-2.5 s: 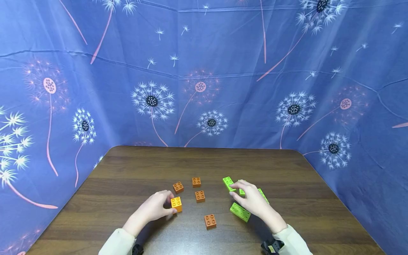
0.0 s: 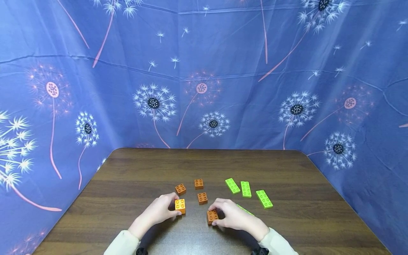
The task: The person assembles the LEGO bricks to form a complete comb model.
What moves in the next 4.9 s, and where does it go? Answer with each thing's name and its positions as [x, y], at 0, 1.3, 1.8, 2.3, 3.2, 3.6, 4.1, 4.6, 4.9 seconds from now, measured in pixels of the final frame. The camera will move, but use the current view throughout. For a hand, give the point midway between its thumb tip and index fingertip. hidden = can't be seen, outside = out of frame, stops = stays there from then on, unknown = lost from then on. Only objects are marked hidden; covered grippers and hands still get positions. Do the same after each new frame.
yellow-orange square brick: [180, 206] [192, 199] [197, 201] [201, 200] [202, 198] stops
brown square brick: [212, 217] [222, 192] [221, 190] [217, 190] [213, 192] stops
left hand: [183, 211] [196, 203] [203, 203] [207, 202] [210, 201] [212, 202] stops
right hand: [214, 220] [223, 195] [222, 192] [220, 192] [216, 196] stops

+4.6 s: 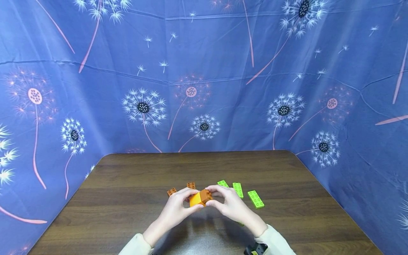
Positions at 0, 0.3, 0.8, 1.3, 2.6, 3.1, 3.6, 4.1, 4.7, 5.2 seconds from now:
yellow-orange square brick: [196, 200] [195, 200] [196, 199] [196, 200] [195, 206] [202, 222] stops
brown square brick: [205, 196] [205, 197] [205, 195] [206, 197] [204, 202] [203, 212] [200, 215] stops
left hand: [206, 202] [206, 203] [205, 201] [206, 202] [206, 208] [207, 217] [204, 221] stops
right hand: [209, 199] [208, 200] [208, 200] [209, 200] [205, 205] [203, 214] [202, 217] [219, 202] [231, 207] [238, 217]

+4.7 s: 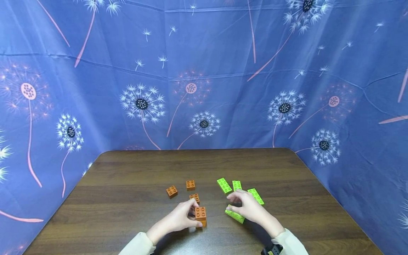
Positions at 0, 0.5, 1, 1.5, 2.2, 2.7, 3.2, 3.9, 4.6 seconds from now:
lime green rectangular plate: [235, 215] [235, 213] [236, 212] [227, 204] [214, 201] [208, 205] [205, 208] stops
left hand: [204, 220] [204, 220] [204, 221] [203, 220] [203, 221] [203, 221] [202, 221] [202, 221] [203, 212]
right hand: [231, 206] [238, 215] [239, 216] [228, 207] [215, 204] [209, 208] [206, 211] [205, 213] [205, 214]

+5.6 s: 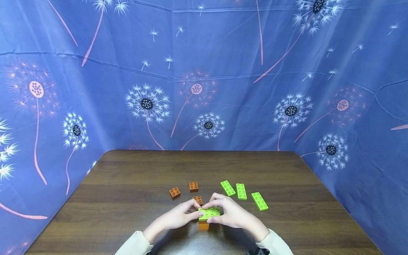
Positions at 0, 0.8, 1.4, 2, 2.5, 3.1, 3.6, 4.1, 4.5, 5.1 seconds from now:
right hand: [208, 218] [208, 218] [209, 217] [211, 213] [216, 198] [207, 200] [205, 200] stops

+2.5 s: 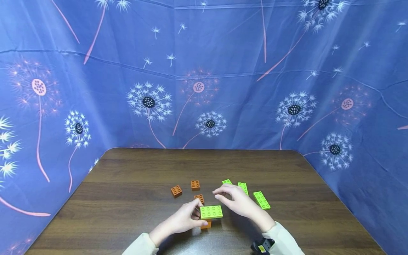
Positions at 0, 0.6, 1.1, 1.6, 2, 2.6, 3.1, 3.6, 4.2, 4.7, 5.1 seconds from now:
brown square brick: [199, 199] [199, 199] [199, 199] [199, 199] [199, 200] [201, 199] [207, 194] [209, 194] [206, 198] [207, 203] [207, 207]
right hand: [217, 197] [209, 199] [206, 199] [204, 200] [203, 201] [205, 202] [210, 197] [212, 196] [209, 200] [210, 205] [210, 208]

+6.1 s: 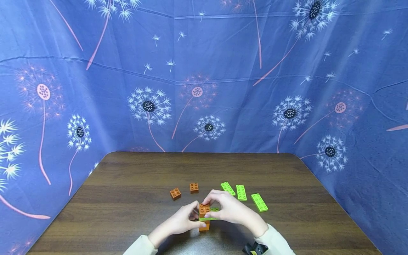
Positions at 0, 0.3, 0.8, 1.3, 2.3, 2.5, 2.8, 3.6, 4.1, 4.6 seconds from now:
yellow-orange square brick: [205, 228] [205, 228] [205, 227] [205, 227] [205, 227] [205, 227] [204, 227] [206, 220] stops
brown square brick: [205, 222] [205, 222] [205, 222] [205, 222] [205, 222] [205, 222] [204, 223] [206, 215] stops
lime green rectangular plate: [210, 215] [210, 215] [211, 213] [211, 213] [211, 213] [211, 213] [212, 213] [213, 206] stops
brown square brick: [205, 210] [205, 210] [205, 210] [204, 210] [205, 211] [205, 212] [204, 211] [206, 205] stops
left hand: [207, 223] [207, 223] [205, 210] [206, 213] [205, 214] [205, 214] [205, 214] [208, 209] [210, 207] [210, 206]
right hand: [207, 213] [208, 213] [208, 214] [208, 214] [208, 216] [208, 216] [208, 216] [210, 208] [211, 206] [228, 190]

